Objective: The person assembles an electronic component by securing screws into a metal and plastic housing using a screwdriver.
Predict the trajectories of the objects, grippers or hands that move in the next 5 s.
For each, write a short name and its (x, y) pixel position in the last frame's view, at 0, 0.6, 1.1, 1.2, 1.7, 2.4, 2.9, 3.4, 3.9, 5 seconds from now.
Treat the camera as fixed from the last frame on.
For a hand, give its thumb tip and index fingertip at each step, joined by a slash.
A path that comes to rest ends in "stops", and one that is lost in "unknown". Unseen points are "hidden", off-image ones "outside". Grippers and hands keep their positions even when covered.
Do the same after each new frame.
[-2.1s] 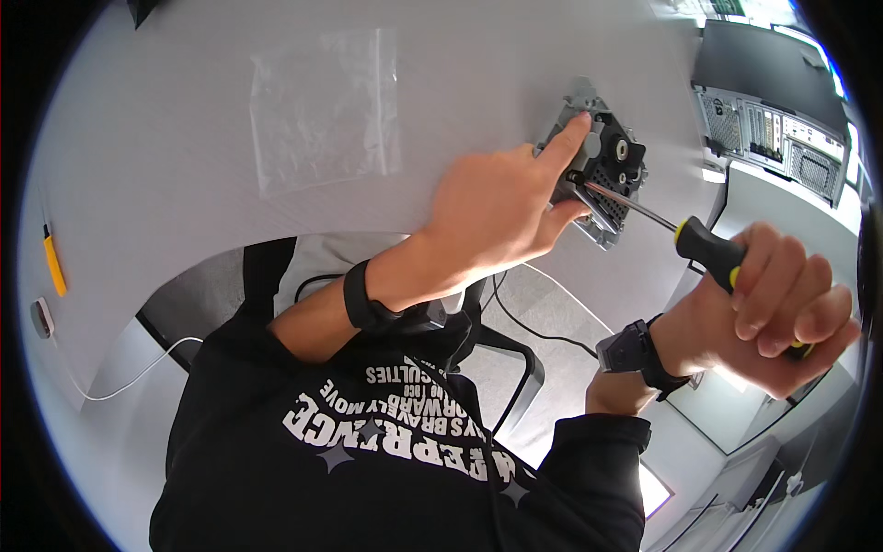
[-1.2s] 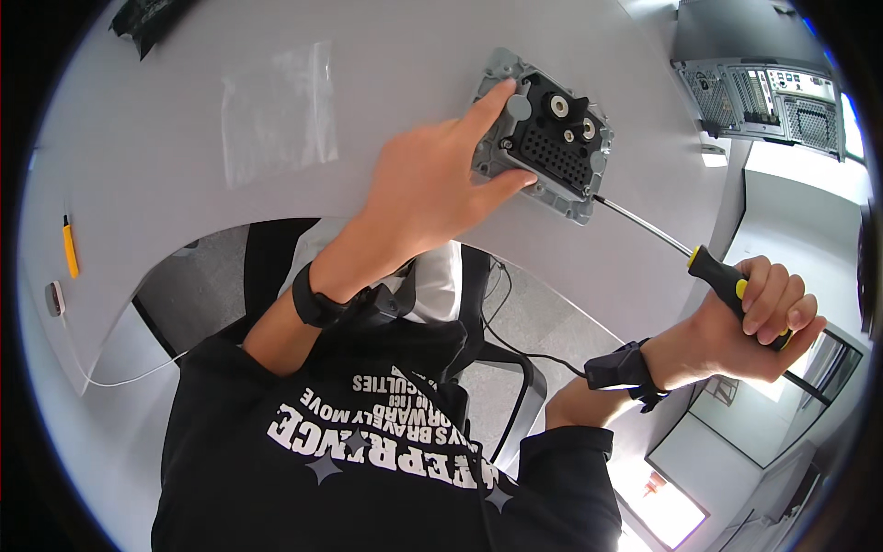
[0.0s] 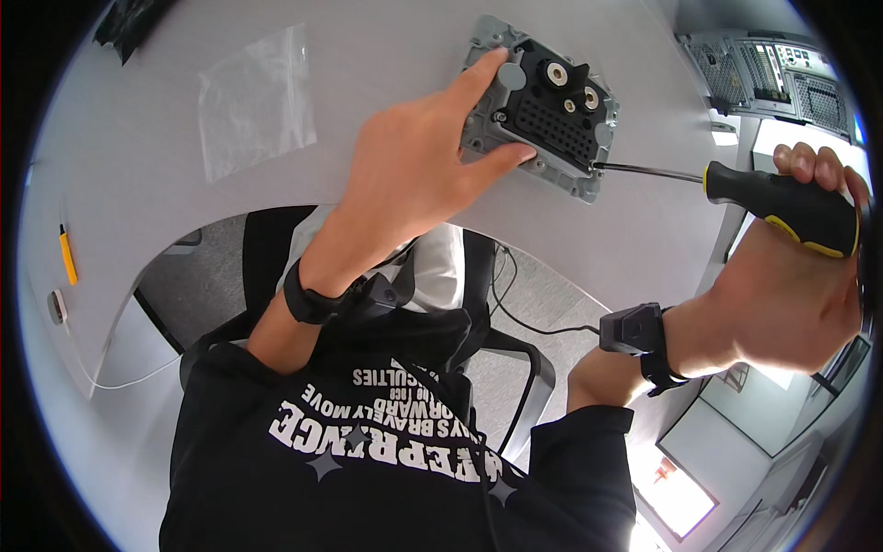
black and yellow screwdriver: (723, 184) (722, 207) (720, 190) (719, 196) (730, 195) (771, 205) (766, 199) (741, 181) (764, 218) (780, 204)
grey metal and black plastic housing: (542, 109) (542, 109) (530, 109) (538, 160) stops
left hand: (517, 150)/(503, 53) (516, 149)/(504, 58) (493, 134)/(479, 64) (493, 130)/(472, 48) (732, 223)/(765, 166) (749, 212)/(778, 141) (753, 270)/(791, 183) (667, 187)/(733, 140) (699, 214)/(749, 165) (722, 200)/(757, 149)
right hand: (855, 283)/(851, 166) (838, 203)/(846, 167) (815, 268)/(844, 200) (793, 241)/(827, 181) (807, 271)/(819, 187) (797, 250)/(844, 196) (799, 213)/(825, 187) (782, 189)/(827, 165) (783, 251)/(824, 233) (818, 271)/(839, 234)

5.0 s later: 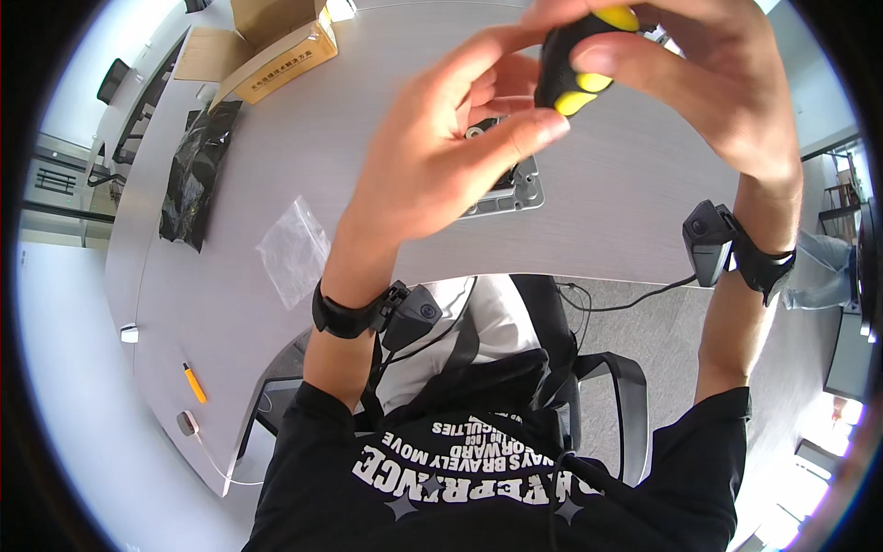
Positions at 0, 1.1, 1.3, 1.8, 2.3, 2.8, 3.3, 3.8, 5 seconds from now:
black and yellow screwdriver: (563, 80) (564, 106) (546, 104) (563, 98) (563, 114) (570, 119) (583, 118) (549, 108) (512, 120)
grey metal and black plastic housing: (505, 185) (505, 185) (505, 185) (505, 185) (505, 185) (505, 185) (505, 185) (505, 185) (453, 170)
left hand: (564, 127)/(562, 53) (564, 127)/(566, 70) (540, 139)/(541, 85) (564, 138)/(553, 89) (567, 129)/(564, 66) (572, 148)/(577, 79) (589, 170)/(588, 100) (574, 160)/(572, 49) (458, 213)/(401, 116)
right hand: (590, 87)/(554, 30) (576, 119)/(558, 0) (532, 106)/outside (623, 85)/(572, 25) (643, 97)/(600, 35) (654, 96)/(606, 32) (657, 98)/(602, 27) (668, 95)/(608, 24) (584, 0)/(606, 42)

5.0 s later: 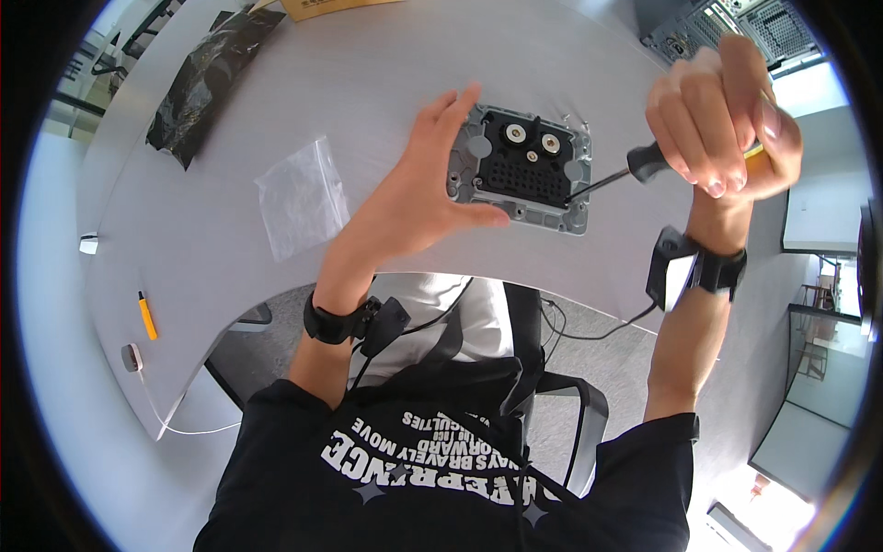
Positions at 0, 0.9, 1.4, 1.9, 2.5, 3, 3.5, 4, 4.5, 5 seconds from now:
black and yellow screwdriver: (646, 161) (666, 200) (663, 189) (663, 191) (649, 171) (669, 190) (683, 206) (708, 232) (659, 193) (646, 178)
grey metal and black plastic housing: (521, 167) (533, 176) (535, 177) (530, 179) (530, 178) (534, 181) (536, 190) (529, 201) (532, 189) (526, 182)
small silver screw: (567, 200) (583, 211) (582, 206) (581, 206) (579, 199) (585, 205) (588, 210) (592, 218) (577, 194) (577, 195)
left hand: (499, 209)/(473, 88) (518, 229)/(495, 106) (520, 224)/(499, 115) (514, 223)/(496, 119) (516, 222)/(495, 117) (523, 224)/(498, 117) (523, 225)/(497, 119) (520, 226)/(491, 118) stops
right hand: (769, 116)/(751, 143) (795, 277)/(777, 243) (818, 177)/(771, 176) (775, 293)/(799, 287) (827, 210)/(785, 240) (825, 197)/(780, 220) (807, 216)/(788, 217) (843, 274)/(808, 261) (825, 184)/(757, 148) (808, 229)/(776, 228)

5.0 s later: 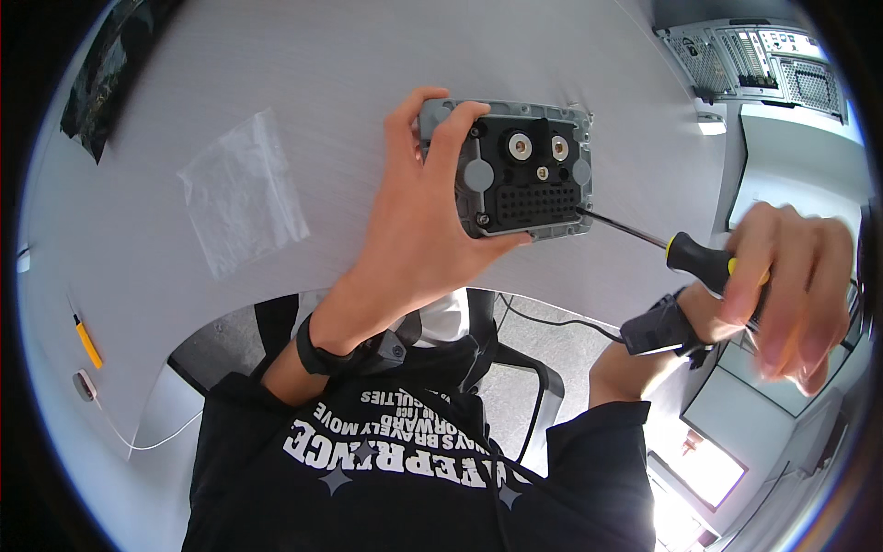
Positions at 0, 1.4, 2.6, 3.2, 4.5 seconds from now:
black and yellow screwdriver: (686, 254) (687, 257) (703, 280) (740, 351) (692, 455)
grey metal and black plastic housing: (510, 170) (508, 192) (511, 190) (511, 156) (507, 146)
left hand: (503, 227)/(491, 105) (520, 235)/(483, 106) (516, 235)/(475, 105) (503, 226)/(480, 95) (592, 98)/(593, 105)
right hand: (805, 395)/(782, 360) (815, 366)/(790, 353) (805, 399)/(790, 375) (791, 459)/(777, 448) (720, 503)/(706, 495)

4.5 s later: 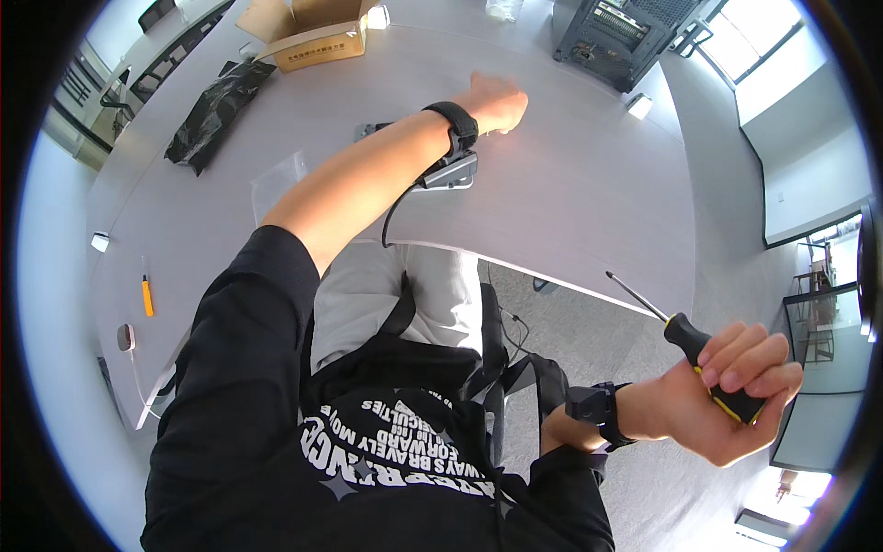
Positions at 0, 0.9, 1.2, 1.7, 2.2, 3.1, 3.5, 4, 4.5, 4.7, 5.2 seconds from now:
black and yellow screwdriver: (682, 333) (652, 303) (604, 212) (548, 172) (553, 192) (531, 177) (518, 132) (469, 90) (436, 96) (428, 96) (422, 88)
small silver screw: hidden hidden hidden (361, 150) (380, 165) (382, 171) (385, 154) (402, 142) (404, 149) stops
left hand: (489, 118)/(493, 123) (518, 106)/(510, 108) (384, 150)/(398, 157) (360, 136)/(364, 138) (366, 159)/(380, 152) (368, 168)/(380, 165) (376, 160)/(380, 146) (392, 145)/(396, 135) (394, 151)/(399, 141) (387, 151)/(394, 141) (384, 168)/(386, 151)
right hand: (786, 391)/(752, 389) (764, 345)/(727, 342) (731, 207)/(706, 226) (640, 125)/(626, 148) (657, 155)/(630, 184) (653, 145)/(588, 133) (635, 85)/(566, 72) (563, 27)/(504, 12) (525, 18)/(463, 10) (515, 11)/(450, 4) outside

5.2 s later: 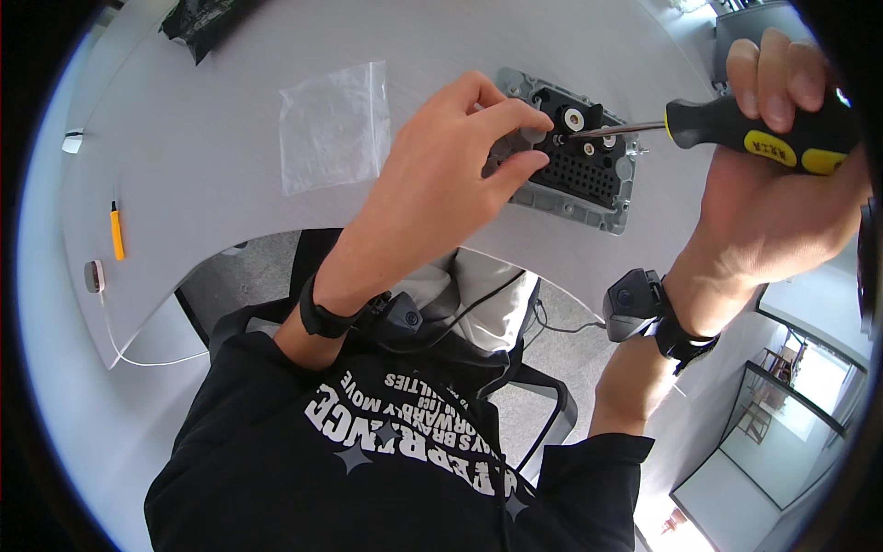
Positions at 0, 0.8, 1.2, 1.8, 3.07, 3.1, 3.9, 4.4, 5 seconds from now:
black and yellow screwdriver: (690, 123) (678, 122) (683, 102) (732, 116) (709, 79) (713, 87) (705, 114) (707, 145) (731, 151)
left hand: (526, 154)/(537, 127) (540, 181)/(546, 128) (545, 158)/(560, 111) (745, 193)/(728, 89) (730, 162)/(719, 68) (730, 153)/(720, 68) (712, 152)/(719, 69) (716, 223)/(743, 118) (720, 193)/(718, 117)

